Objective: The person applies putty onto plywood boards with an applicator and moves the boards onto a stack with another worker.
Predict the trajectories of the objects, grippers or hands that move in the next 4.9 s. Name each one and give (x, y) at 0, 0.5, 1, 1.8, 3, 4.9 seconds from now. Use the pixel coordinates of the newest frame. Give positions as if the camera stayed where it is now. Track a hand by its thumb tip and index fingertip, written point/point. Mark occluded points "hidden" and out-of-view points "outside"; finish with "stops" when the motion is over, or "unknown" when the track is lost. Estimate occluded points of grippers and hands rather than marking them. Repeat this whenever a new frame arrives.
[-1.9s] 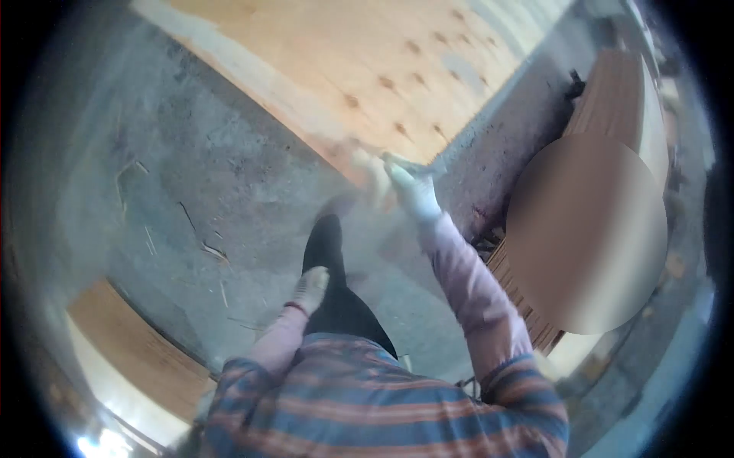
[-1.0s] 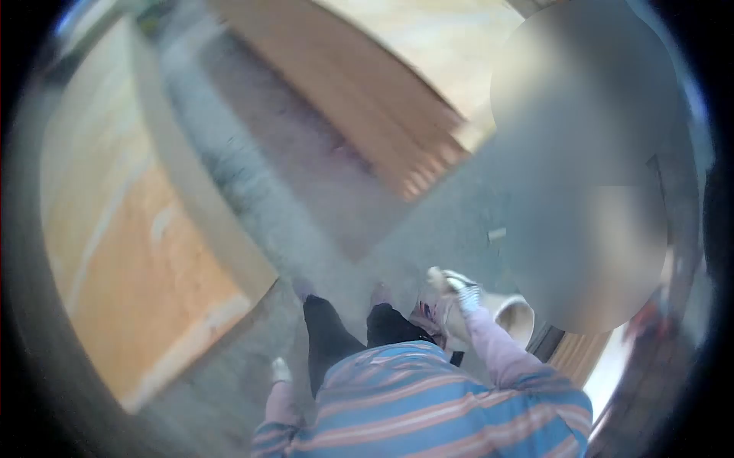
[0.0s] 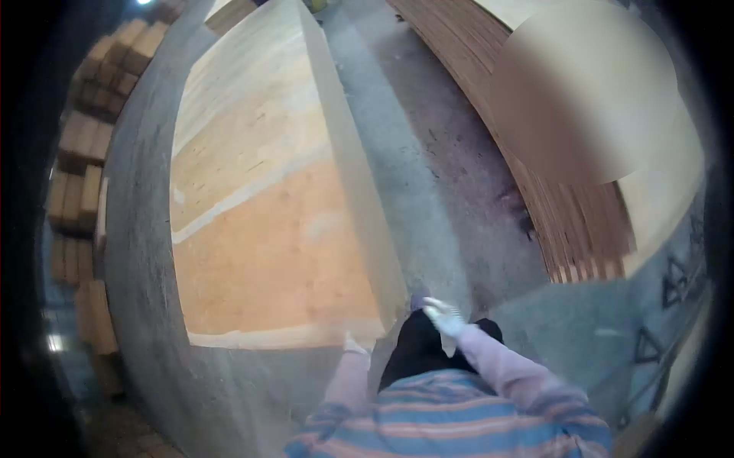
large knotty plywood sheet: (255, 183) (231, 183) (222, 160) (443, 204) (645, 139) (552, 72)
left hand: (342, 323)/(354, 319) (374, 341)/(381, 328) (289, 336)/(289, 323) (583, 257)/(562, 123) (577, 269)/(565, 275) (600, 294)/(607, 251)
right hand: (428, 311)/(429, 302) (394, 268)/(399, 269) (513, 323)/(530, 317) (493, 302)/(479, 307) (521, 308)/(495, 310) (524, 435)/(524, 433)

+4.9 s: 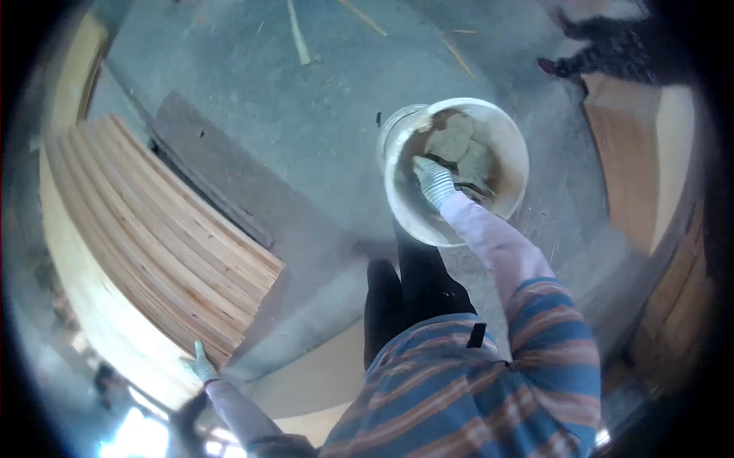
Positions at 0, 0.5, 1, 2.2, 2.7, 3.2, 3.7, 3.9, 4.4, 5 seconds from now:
putty scraper: (453, 177) (435, 177) (171, 444) (132, 384) (123, 338) (186, 399) (184, 397) (183, 393) (93, 305) (180, 399)
left hand: (198, 340)/(184, 353) (199, 336)/(180, 353) (195, 374)/(182, 369) (163, 377)/(157, 378) (163, 375)/(157, 376) (161, 375)/(155, 374) (159, 375)/(153, 373) (156, 374)/(149, 371) (151, 372)/(146, 372) (150, 371)/(146, 371)
right hand: (415, 171)/(414, 164) (407, 162)/(406, 154) (175, 452)/(164, 439) (131, 386)/(128, 380) (124, 340)/(122, 337) (185, 398)/(183, 395) (186, 398)/(181, 395) (182, 394)/(179, 387) (93, 307)/(91, 302) (180, 400)/(177, 397)

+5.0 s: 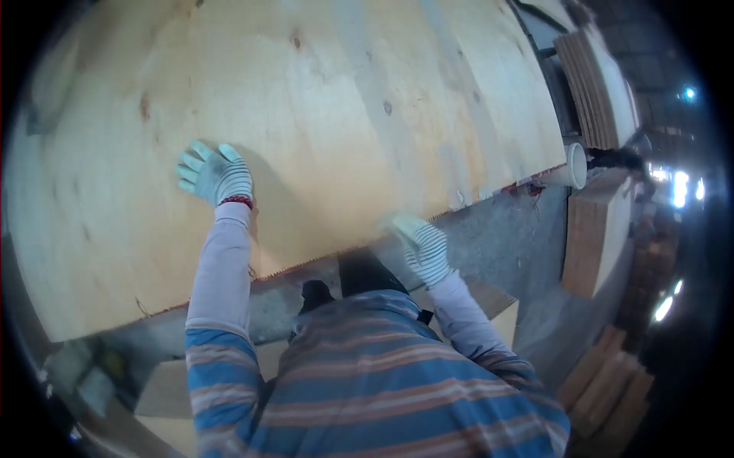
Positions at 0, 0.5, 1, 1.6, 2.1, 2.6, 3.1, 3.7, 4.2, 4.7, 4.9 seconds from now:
putty scraper: (397, 224) (376, 25) (423, 2) (398, 43) (326, 266) (228, 280) (171, 45) (195, 255) (124, 288) (125, 329) (57, 273)
left hand: (222, 145)/(194, 141) (233, 117)/(209, 104) (241, 84)/(208, 84) (244, 85)/(210, 83) (120, 264)/(105, 256) (116, 270)/(100, 265) (89, 215)/(76, 210) (91, 212)/(79, 208) (67, 285)/(58, 278) (63, 288)/(55, 278) (51, 276)/(44, 269)
right hand: (400, 226)/(396, 214) (371, 28)/(370, 26) outside (395, 47)/(388, 44) (322, 264)/(315, 244) (233, 285)/(223, 278) (170, 35)/(170, 34) (194, 252)/(191, 241) (123, 290)/(121, 281) (123, 327)/(120, 317) (54, 272)/(54, 262)

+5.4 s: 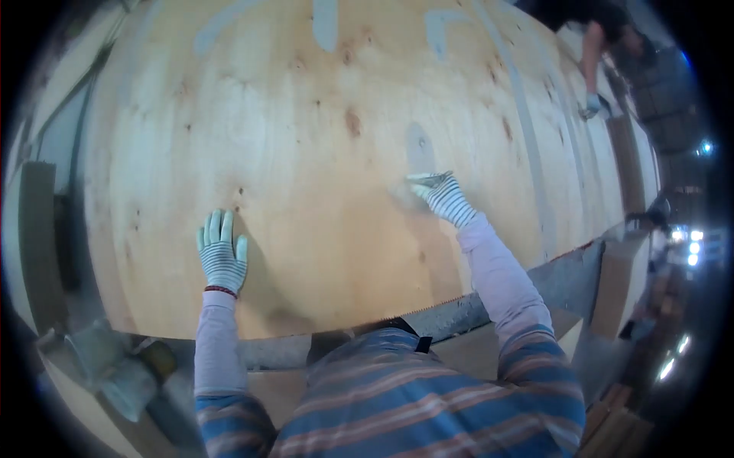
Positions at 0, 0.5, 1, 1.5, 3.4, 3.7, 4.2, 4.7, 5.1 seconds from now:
putty scraper: (419, 183) (320, 53) (321, 339) (276, 277) (146, 407) (190, 456) outside outside outside
left hand: (235, 237)/(220, 214) (205, 235)/(184, 219) (217, 257)/(201, 235) (122, 300)/(109, 292) (65, 228)/(68, 233) (82, 270)/(90, 265) (208, 376)/(219, 369) (322, 455)/(335, 456) (323, 454)/(336, 454)
right hand: (414, 178)/(408, 167) (315, 54)/(319, 51) (325, 343)/(322, 335) (274, 279)/(273, 267) (141, 409)/(152, 400) outside/(197, 454) outside outside outside

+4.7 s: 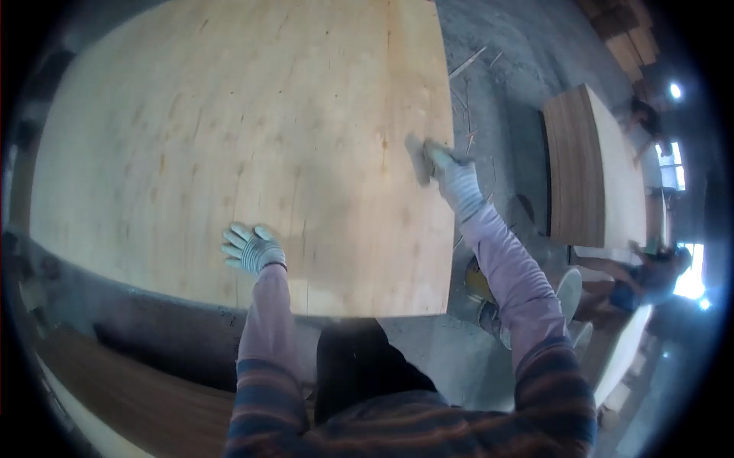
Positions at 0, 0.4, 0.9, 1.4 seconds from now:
putty scraper: (430, 157) (382, 99) (350, 318) (307, 288)
left hand: (256, 235)/(233, 231) (258, 227)/(233, 225) (261, 238)/(239, 225) (178, 281)/(163, 272)
right hand: (435, 154)/(431, 146) (388, 97)/(385, 92) (355, 332)/(353, 320) (309, 291)/(305, 281)

